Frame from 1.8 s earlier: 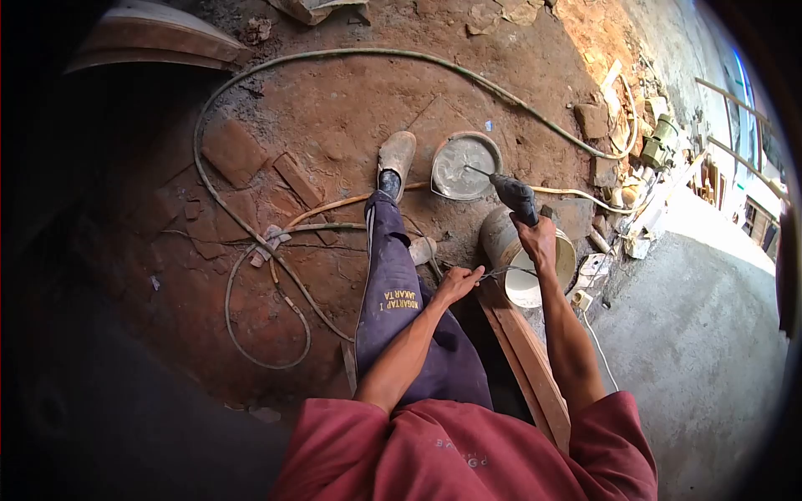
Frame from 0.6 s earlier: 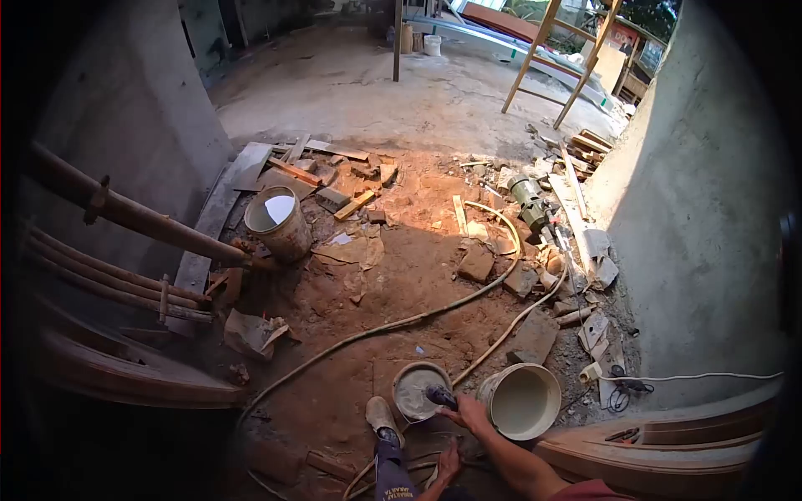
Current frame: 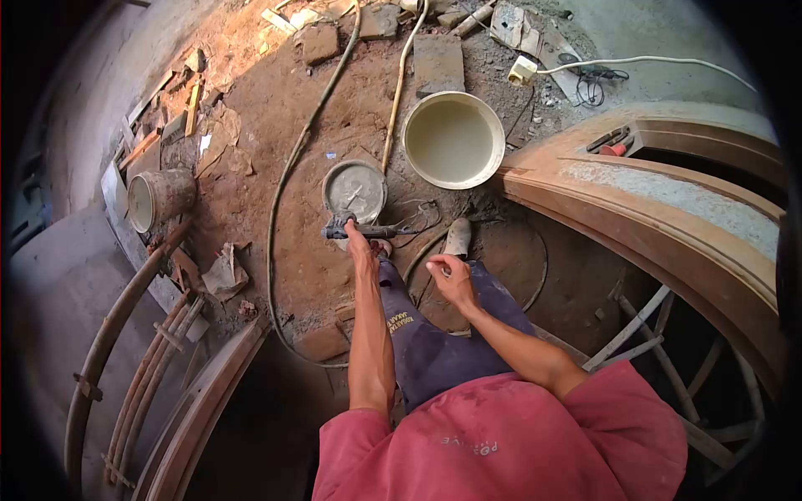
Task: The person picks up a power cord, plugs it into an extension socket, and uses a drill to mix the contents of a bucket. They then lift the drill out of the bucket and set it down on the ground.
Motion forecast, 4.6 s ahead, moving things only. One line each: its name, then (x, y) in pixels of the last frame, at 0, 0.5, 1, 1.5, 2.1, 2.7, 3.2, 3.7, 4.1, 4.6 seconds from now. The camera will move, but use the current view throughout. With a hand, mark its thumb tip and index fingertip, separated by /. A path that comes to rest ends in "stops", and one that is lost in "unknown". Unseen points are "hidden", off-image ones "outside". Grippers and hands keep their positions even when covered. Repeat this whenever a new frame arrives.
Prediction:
dark electric drill with mixing paddle: (346, 232) (330, 241) (317, 235) (378, 200) (414, 167) (420, 166) (420, 166) (420, 166) (420, 166) (410, 163)
thin dark power cord with plug: (424, 215) (424, 215) (403, 234) (503, 223) (531, 132) (531, 80) (522, 79) (524, 77) (517, 75) (500, 70)
left hand: (349, 218)/(363, 225) (332, 238)/(345, 242) (314, 234)/(326, 238) (387, 184)/(401, 197) (433, 148)/(436, 175) (492, 84)/(485, 103) (528, 64)/(523, 74) (526, 67)/(519, 76) (525, 67)/(515, 76) (409, 53)/(415, 60)
right hand: (430, 264)/(433, 255) (457, 236)/(460, 236) (429, 218)/(432, 209) (487, 253)/(493, 259) (523, 180)/(529, 173) (522, 94)/(528, 96) (516, 91)/(519, 91) (517, 91)/(518, 91) (512, 86)/(512, 86) (426, 163)/(436, 143)

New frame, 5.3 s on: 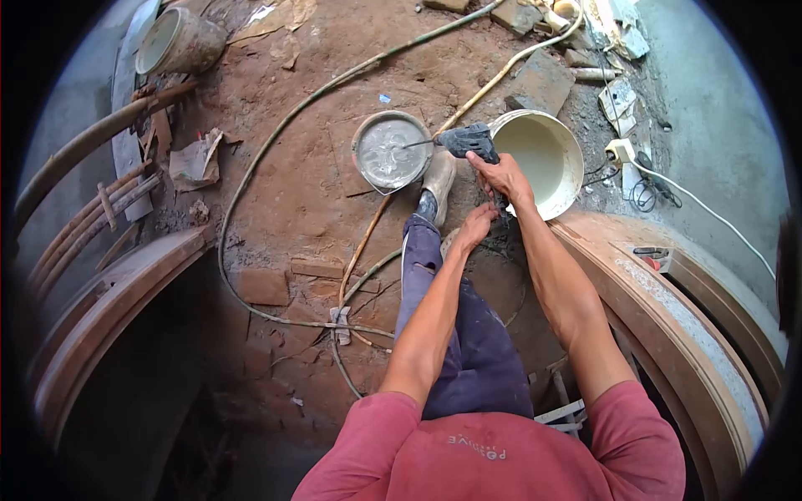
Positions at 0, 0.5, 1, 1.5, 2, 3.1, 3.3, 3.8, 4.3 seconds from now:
dark electric drill with mixing paddle: (470, 142) (431, 162) (402, 169) (385, 192) (396, 179) (389, 185) (385, 191) (396, 173) (374, 162)
thin dark power cord with plug: (499, 223) (484, 234) (471, 246) (451, 242) (452, 245) (442, 248) (444, 245) (446, 251) (440, 240)
left hand: (495, 212)/(500, 210) (465, 240)/(462, 231) (456, 263)/(443, 254) (426, 255)/(419, 253) (432, 270)/(426, 264) (409, 272)/(407, 287) (411, 272)/(410, 284) (405, 274)/(405, 286) (400, 264)/(401, 274)
right hand: (465, 153)/(484, 172) (425, 184)/(453, 197) (395, 187)/(425, 188) (385, 210)/(410, 196) (397, 198)/(424, 184) (393, 202)/(419, 185) (389, 208)/(413, 190) (404, 193)/(435, 183) (374, 179)/(407, 168)

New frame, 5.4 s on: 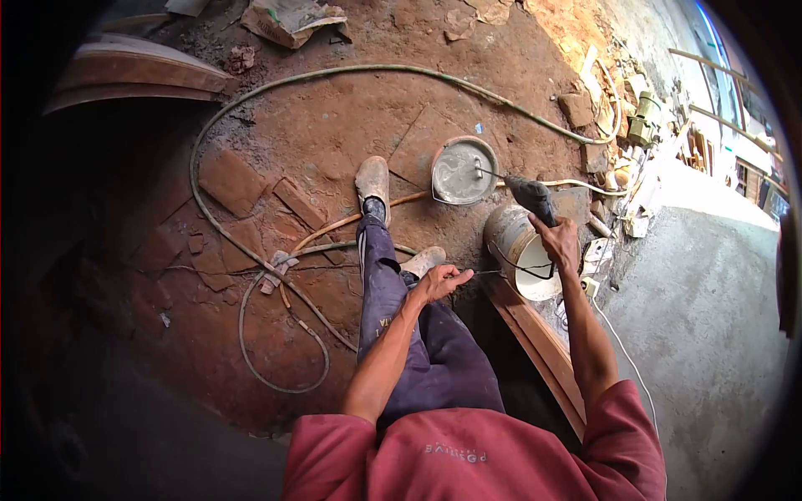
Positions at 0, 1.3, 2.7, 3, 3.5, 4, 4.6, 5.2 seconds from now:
dark electric drill with mixing paddle: (531, 198) (510, 217) (526, 188) (537, 198) (532, 193) (527, 189) (546, 215) (533, 206)
left hand: (470, 271)/(458, 280) (467, 266)/(455, 280) (465, 259)/(455, 276) (461, 259)/(454, 277) (458, 258)/(451, 277) (461, 261)/(450, 277) (461, 263)/(453, 279) (470, 268)/(457, 283)
right hand: (532, 216)/(545, 229) (508, 236)/(522, 252) (522, 183)/(513, 205) (535, 195)/(524, 214) (534, 194)/(528, 220) (524, 195)/(531, 220) (542, 224)/(547, 242) (533, 217)/(543, 227)

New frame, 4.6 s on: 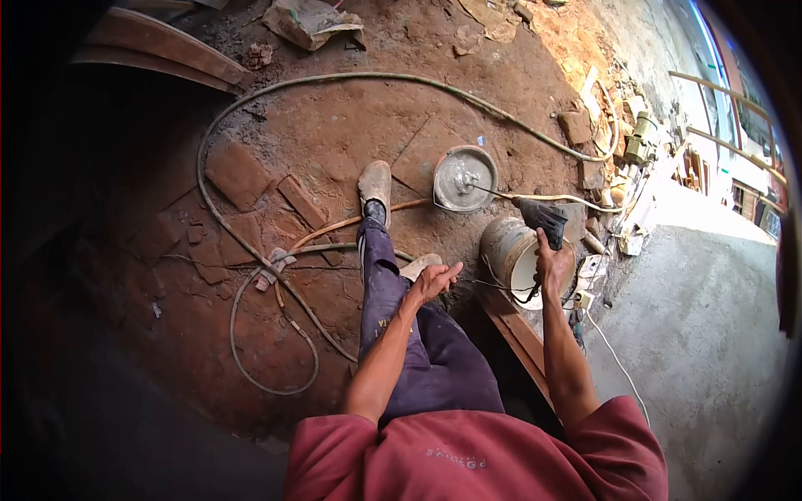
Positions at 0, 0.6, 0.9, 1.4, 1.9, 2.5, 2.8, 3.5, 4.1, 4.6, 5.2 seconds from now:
dark electric drill with mixing paddle: (543, 218) (531, 208) (556, 225) (541, 221) (517, 200) (508, 191) (502, 199) (515, 200) (503, 202) (503, 205) (500, 208)
thin dark power cord with plug: (480, 282) (487, 279) (491, 287) (487, 281) (485, 269) (484, 262) (485, 257) (512, 258) (520, 256) (517, 257) (516, 262)
left hand: (459, 261)/(450, 279) (468, 266)/(454, 283) (471, 268)/(458, 284) (470, 265)/(456, 285) (469, 259)/(458, 278) (466, 255)/(456, 272) (462, 249)/(453, 262) (512, 214)/(507, 232) (529, 210)/(527, 219) (530, 216)/(528, 224) (527, 216)/(526, 226)
right hand: (539, 225)/(543, 245) (530, 217)/(540, 228) (555, 237)/(560, 254) (539, 230)/(546, 242) (517, 216)/(527, 224) (514, 210)/(523, 215) (508, 220)/(517, 225) (512, 210)/(521, 230) (514, 217)/(524, 223) (513, 223)/(523, 227) (510, 225)/(525, 229)

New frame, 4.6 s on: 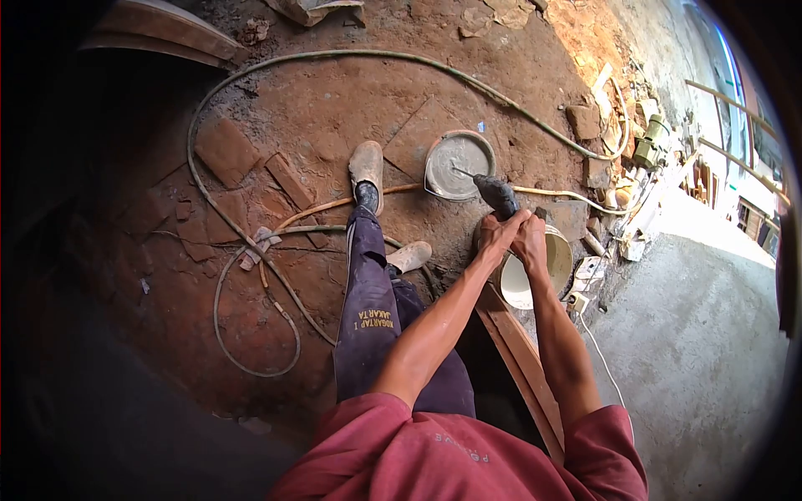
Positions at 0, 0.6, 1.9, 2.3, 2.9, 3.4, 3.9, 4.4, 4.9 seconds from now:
dark electric drill with mixing paddle: (496, 195) (493, 199) (499, 194) (497, 187) (504, 182) (508, 182) (508, 182) (510, 189) (506, 196)
thin dark power cord with plug: (508, 254) (506, 259) (505, 257) (506, 250) (516, 249) (520, 249) stops
left hand: (525, 211)/(522, 218) (521, 210)/(520, 221) (527, 209)/(523, 219) (527, 204)/(521, 213) (532, 199)/(527, 207) (537, 196)/(531, 206) (540, 198)/(534, 207) (541, 203)/(534, 212) (537, 209)/(531, 218)
right hand: (506, 216)/(517, 222) (503, 218)/(519, 224) (510, 216)/(521, 225) (509, 209)/(520, 217) (514, 203)/(524, 210) (516, 204)/(528, 209) (516, 205)/(528, 210) (519, 209)/(531, 215) (516, 215)/(529, 222)

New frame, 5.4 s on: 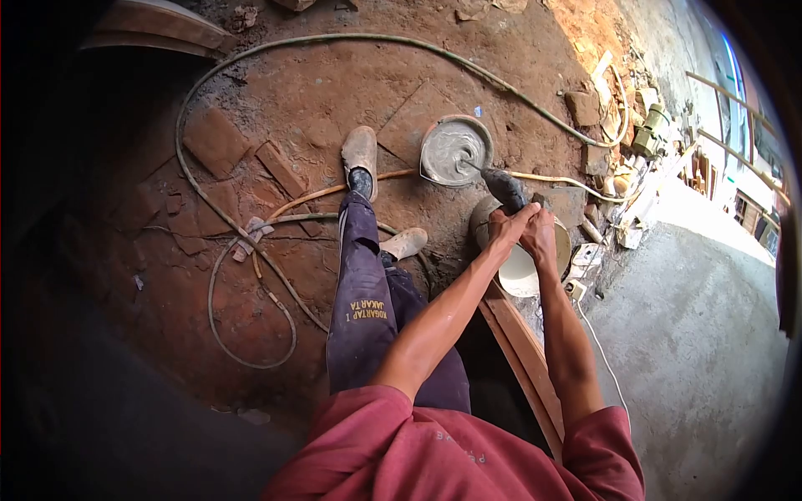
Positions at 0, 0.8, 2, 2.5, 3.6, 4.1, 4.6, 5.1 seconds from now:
dark electric drill with mixing paddle: (504, 188) (495, 192) (482, 182) (484, 177) (490, 164) (498, 161) (501, 163) (503, 166)
thin dark power cord with plug: (516, 248) (507, 255) (494, 249) (495, 246) (502, 234) (509, 232) stops
left hand: (535, 205)/(528, 213) (526, 207)/(518, 214) (511, 197)/(507, 207) (513, 194)/(509, 205) (519, 182)/(513, 194) (527, 179)/(519, 190) stops
right hand: (514, 210)/(527, 218) (506, 215)/(519, 220) (492, 204)/(505, 211) (494, 202)/(507, 207) (499, 189)/(511, 196) (507, 184)/(519, 192) stops

